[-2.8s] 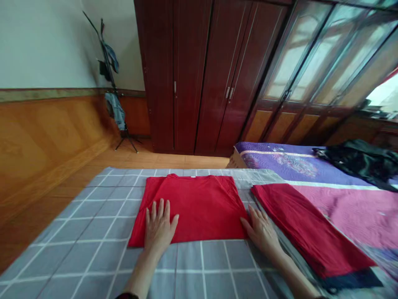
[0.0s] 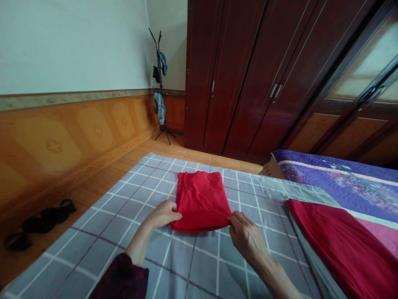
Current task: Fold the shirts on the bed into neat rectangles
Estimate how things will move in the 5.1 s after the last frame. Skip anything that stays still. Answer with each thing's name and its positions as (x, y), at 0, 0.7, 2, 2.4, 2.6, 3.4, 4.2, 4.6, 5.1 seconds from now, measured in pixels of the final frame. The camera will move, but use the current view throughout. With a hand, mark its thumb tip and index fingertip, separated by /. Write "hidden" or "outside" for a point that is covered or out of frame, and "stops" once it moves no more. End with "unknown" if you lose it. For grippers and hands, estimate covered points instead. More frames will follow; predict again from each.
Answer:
red T-shirt: (201, 202) (224, 232) (228, 227) (227, 227) (226, 228) (227, 229) (232, 226) stops
left hand: (180, 219)/(176, 221) (192, 199)/(190, 198) (200, 195)/(199, 196) (199, 198)/(200, 195) (189, 193)/(190, 193) (187, 193)/(188, 191) (217, 212)/(214, 195) (220, 221)/(220, 203) (218, 218)/(214, 199)
right hand: (237, 226)/(228, 228) (213, 267)/(210, 269) (213, 254)/(209, 256) (213, 256)/(208, 258) (210, 260)/(206, 258) (205, 279)/(199, 270) (212, 287)/(204, 272) (221, 236)/(221, 216) (222, 230)/(229, 209)

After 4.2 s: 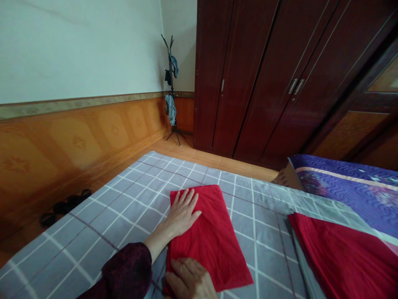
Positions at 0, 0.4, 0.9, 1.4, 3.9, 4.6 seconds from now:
left hand: (201, 217)/(202, 198) (204, 227)/(208, 207) (202, 223)/(202, 202) unknown
right hand: (167, 297)/(168, 279) (200, 243)/(203, 221) (205, 237)/(216, 215) (215, 239)/(212, 218) (231, 222)/(246, 212) (215, 225)/(225, 208)

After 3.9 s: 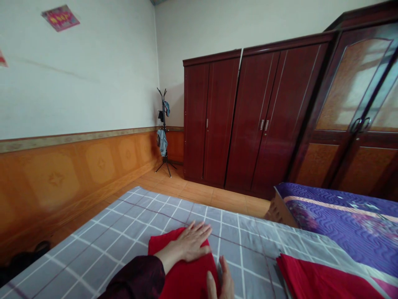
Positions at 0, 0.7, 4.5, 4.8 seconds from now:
red T-shirt: (184, 268) (184, 268) outside outside
left hand: (211, 249)/(212, 229) (201, 247)/(200, 228) unknown
right hand: (213, 273)/(230, 256) (197, 279)/(208, 254) outside unknown

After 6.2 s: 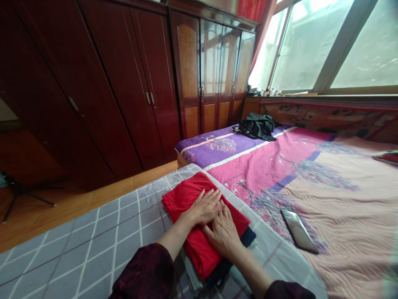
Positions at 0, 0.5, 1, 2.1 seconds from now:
left hand: (223, 205)/(221, 194) (203, 179)/(198, 173) (194, 193)/(188, 182) (198, 221)/(185, 200)
right hand: (202, 225)/(209, 202) (200, 222)/(212, 202) (200, 222)/(211, 202) (180, 193)/(182, 183)

